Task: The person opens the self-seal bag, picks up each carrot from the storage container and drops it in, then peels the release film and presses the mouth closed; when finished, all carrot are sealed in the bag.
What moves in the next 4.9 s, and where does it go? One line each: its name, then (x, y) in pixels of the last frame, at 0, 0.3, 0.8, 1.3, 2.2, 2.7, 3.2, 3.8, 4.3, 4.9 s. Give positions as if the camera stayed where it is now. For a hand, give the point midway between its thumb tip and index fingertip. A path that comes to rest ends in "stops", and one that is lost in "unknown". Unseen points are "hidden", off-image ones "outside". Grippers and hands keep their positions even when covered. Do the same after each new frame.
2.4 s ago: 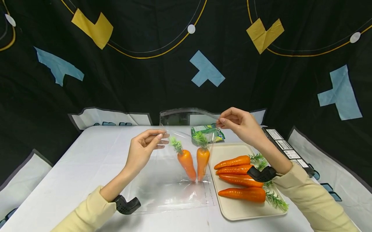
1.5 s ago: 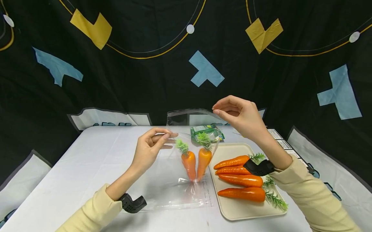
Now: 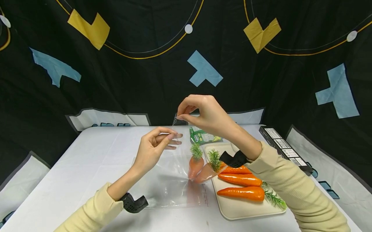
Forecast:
clear self-seal bag with two carrots: (199, 153) (198, 153) (197, 153) (188, 159) (185, 156) (184, 155) (181, 155) (182, 155) (181, 155) (176, 157)
thin translucent release film strip: (196, 115) (197, 115) (198, 115) (194, 127) (212, 128) (222, 127) (242, 131) (255, 132) (259, 134) (259, 141)
left hand: (171, 135) (170, 135) (167, 134) (165, 135) (162, 133) (159, 133) (155, 133) stops
right hand: (175, 117) (176, 117) (181, 114) (196, 111) (234, 110) (251, 118) (268, 125) (280, 127) (286, 130) (280, 132)

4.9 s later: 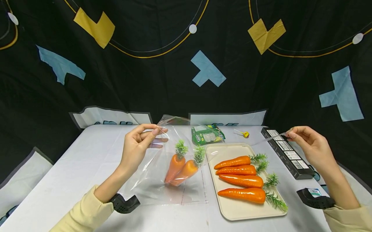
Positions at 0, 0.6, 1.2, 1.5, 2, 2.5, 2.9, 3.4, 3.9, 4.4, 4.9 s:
thin translucent release film strip: (261, 142) (238, 167) (225, 176) (225, 184) (220, 179) (211, 181) (212, 180) (214, 191) stops
right hand: (283, 134) (260, 155) (241, 164) (238, 170) (221, 158) (209, 150) (206, 152) (204, 155) (204, 150) (207, 151) (209, 154)

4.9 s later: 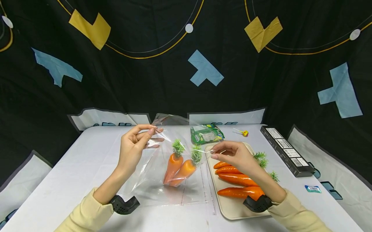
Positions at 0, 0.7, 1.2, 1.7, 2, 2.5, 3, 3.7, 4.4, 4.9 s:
clear self-seal bag with two carrots: (177, 157) (185, 159) (190, 161) (190, 161) (190, 161) (190, 162) (190, 162) (191, 164) stops
left hand: (151, 130) (149, 134) (154, 144) (157, 141) (155, 140) (154, 139) (156, 139) (154, 142) (154, 144) (157, 144)
right hand: (208, 154) (218, 144) (223, 144) (222, 144) (223, 142) (224, 142) (225, 143) stops

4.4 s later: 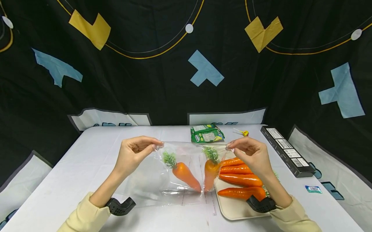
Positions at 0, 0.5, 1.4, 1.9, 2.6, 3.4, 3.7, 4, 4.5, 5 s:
left hand: (154, 144) (157, 144) (154, 144) (155, 145) (156, 147) (156, 144) (159, 144) (163, 145) (162, 145) (167, 147)
right hand: (227, 147) (225, 146) (224, 148) (222, 149) (220, 151) (219, 147) (217, 148) (216, 148) (215, 148) (210, 149)

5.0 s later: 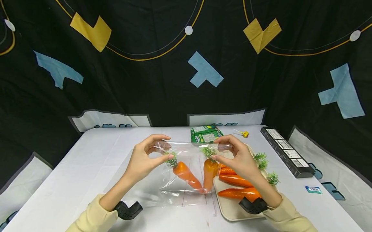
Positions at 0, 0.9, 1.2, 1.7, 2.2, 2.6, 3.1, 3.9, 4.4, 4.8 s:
clear self-seal bag with two carrots: (191, 168) (190, 168) (189, 167) (176, 160) (138, 148) (109, 141) (89, 140) (95, 142) (101, 149) (100, 152)
left hand: (167, 147) (161, 148) (158, 149) (141, 142) (102, 128) (73, 118) (58, 114) (68, 117) (75, 125) (76, 125)
right hand: (209, 149) (213, 147) (216, 145) (203, 139) (164, 127) (137, 121) (118, 121) (122, 120) (124, 129) (121, 131)

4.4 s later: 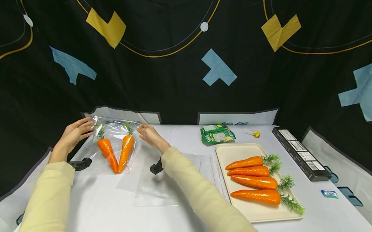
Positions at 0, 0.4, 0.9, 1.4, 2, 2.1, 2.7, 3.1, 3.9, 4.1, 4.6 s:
left hand: (88, 121) (88, 121) (92, 124) (95, 128) (91, 130) (93, 131) (121, 141) (147, 155) (180, 181) (181, 180) (183, 182)
right hand: (135, 126) (133, 128) (133, 130) (129, 140) (137, 138) (138, 137) (160, 135) (171, 143) (195, 172) (197, 176) (196, 184)

